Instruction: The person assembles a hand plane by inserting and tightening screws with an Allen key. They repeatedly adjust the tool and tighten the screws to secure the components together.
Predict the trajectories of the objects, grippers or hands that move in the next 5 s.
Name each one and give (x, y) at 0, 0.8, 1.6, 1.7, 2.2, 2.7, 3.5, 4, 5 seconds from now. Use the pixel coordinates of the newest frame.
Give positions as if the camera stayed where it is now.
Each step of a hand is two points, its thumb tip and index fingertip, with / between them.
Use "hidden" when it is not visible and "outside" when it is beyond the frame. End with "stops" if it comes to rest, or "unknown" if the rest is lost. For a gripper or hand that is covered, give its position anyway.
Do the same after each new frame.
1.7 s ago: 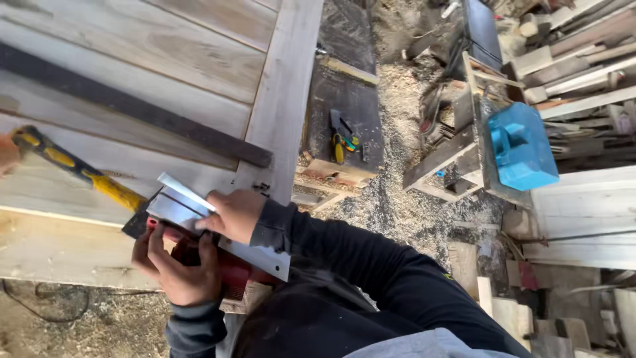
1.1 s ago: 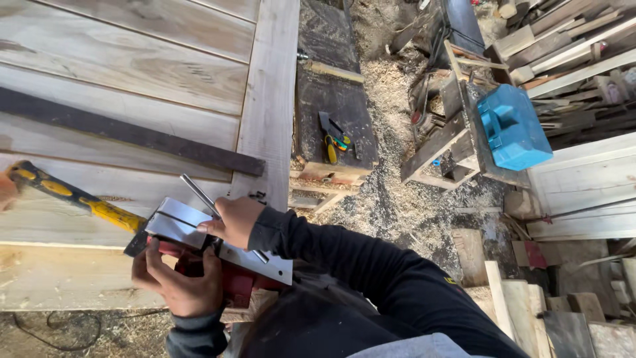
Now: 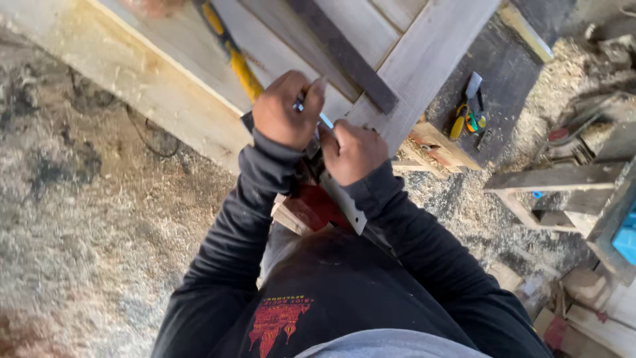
red electric hand planer with silver sole: (313, 179) (319, 171) (321, 169) (318, 166) (320, 166) (314, 166) (309, 173) (311, 168) (316, 161)
chrome T-handle socket wrench: (326, 121) (312, 143) (350, 163) (360, 129) (346, 129) (331, 130) (319, 120) (319, 126) (396, 79)
left hand: (322, 83)/(306, 97) (300, 126)/(296, 124) (318, 180)/(300, 153) (308, 163)/(273, 125) (314, 165)/(278, 120) (308, 159)/(275, 117) (311, 81)/(296, 96) (304, 92)/(295, 109) (309, 157)/(275, 132)
right hand: (324, 132)/(338, 141) (317, 154)/(324, 147) (334, 167)/(340, 144) (338, 134)/(351, 127) (338, 133)/(350, 136) (321, 142)/(336, 134) (322, 134)/(332, 130) (322, 137)/(335, 135) (382, 59)/(395, 74)

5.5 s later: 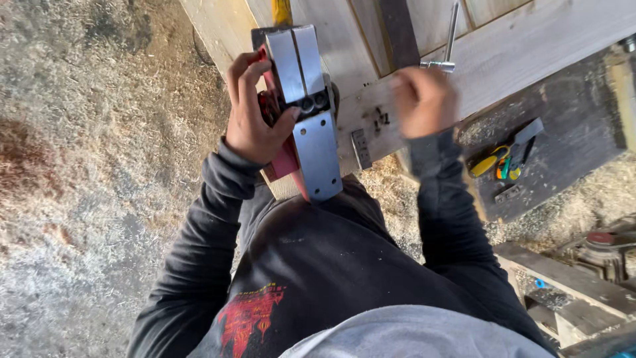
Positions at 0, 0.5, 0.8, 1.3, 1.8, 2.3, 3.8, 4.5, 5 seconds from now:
chrome T-handle socket wrench: (444, 66) (444, 66) (444, 66) (444, 66) (444, 66) (446, 58) (350, 105) (345, 121) (325, 127)
left hand: (290, 111)/(265, 62) (294, 105)/(275, 58) (295, 100)/(281, 58) (293, 99)/(280, 61) (299, 98)/(284, 57) (295, 98)/(282, 54) (302, 101)/(284, 59) (291, 94)/(285, 63) (290, 97)/(285, 64)
right hand: (396, 75)/(401, 68) (325, 104)/(330, 100) (334, 114)/(329, 104) (316, 116)/(319, 105) (316, 109)/(325, 100) (434, 52)/(468, 44) (338, 105)/(342, 108) (329, 128)/(331, 114) (309, 133)/(313, 124)

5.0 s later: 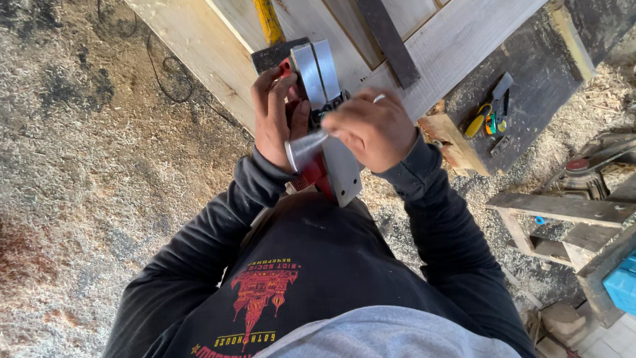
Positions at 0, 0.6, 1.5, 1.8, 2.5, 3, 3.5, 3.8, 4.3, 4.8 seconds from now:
red electric hand planer with silver sole: (323, 119) (321, 122) (315, 122) (314, 120) stops
chrome T-handle socket wrench: (338, 124) (410, 52) (419, 50) stops
right hand: (330, 132)/(333, 122) (419, 31)/(423, 31) (323, 112)/(328, 102) (323, 109)/(325, 97) (320, 119)/(324, 104) (317, 117)/(327, 106) (322, 118)/(326, 103) (322, 119)/(326, 105) (327, 121)/(327, 108) (320, 119)/(326, 106)

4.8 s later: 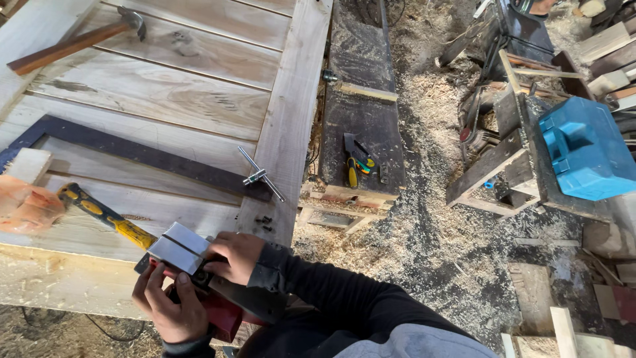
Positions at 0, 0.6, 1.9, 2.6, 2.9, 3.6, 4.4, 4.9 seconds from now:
left hand: (181, 277)/(161, 265) (181, 274)/(161, 262) (182, 277)/(163, 263) (176, 277)/(157, 271) (191, 275)/(180, 270) (190, 280)/(179, 274) (187, 286)/(178, 287) (185, 289)/(178, 282)
right hand: (213, 271)/(211, 258) (213, 263)/(213, 253) (210, 268)/(205, 255) (216, 285)/(202, 273) (201, 276)/(195, 264) (212, 276)/(204, 266) (216, 276)/(202, 269) (208, 275)/(203, 263)

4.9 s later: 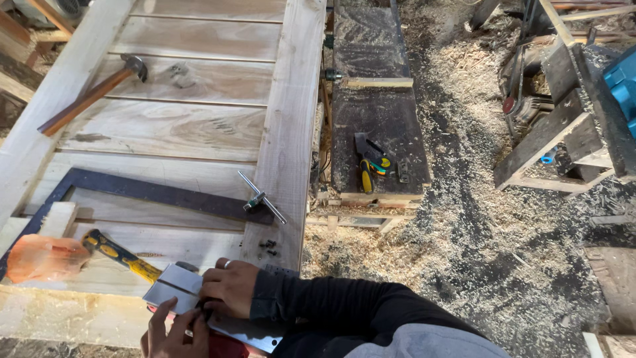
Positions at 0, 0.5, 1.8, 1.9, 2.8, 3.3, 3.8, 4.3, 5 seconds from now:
left hand: (200, 320)/(193, 314) (201, 317)/(194, 307) (211, 294)/(201, 308) (199, 294)/(188, 301) (200, 314)/(195, 308) (198, 322)/(193, 313) (200, 322)/(195, 318) (200, 323)/(195, 320) (201, 314)/(193, 315)
right hand: (209, 310)/(202, 299) (213, 302)/(197, 293) (216, 315)/(207, 299) (214, 313)/(207, 299) (213, 310)/(199, 298) (213, 321)/(196, 307) (217, 315)/(205, 305) (223, 292)/(226, 285) (220, 294)/(211, 284)

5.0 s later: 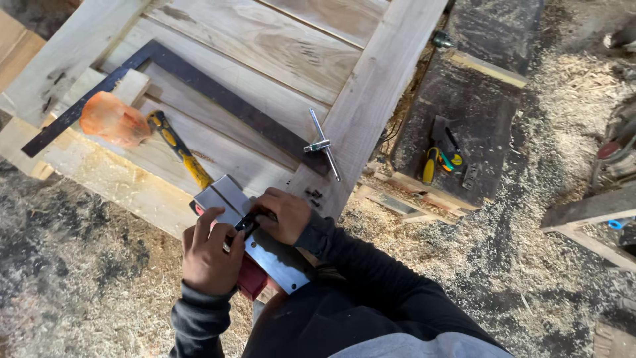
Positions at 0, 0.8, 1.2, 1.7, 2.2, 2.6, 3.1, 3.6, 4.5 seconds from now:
left hand: (238, 235)/(232, 233) (243, 235)/(237, 236) (240, 234)/(234, 238) (242, 234)/(239, 229) (243, 232)/(234, 238) (242, 233)/(241, 227) (243, 229)/(234, 232) (242, 222)/(232, 232) (240, 230)/(231, 230)

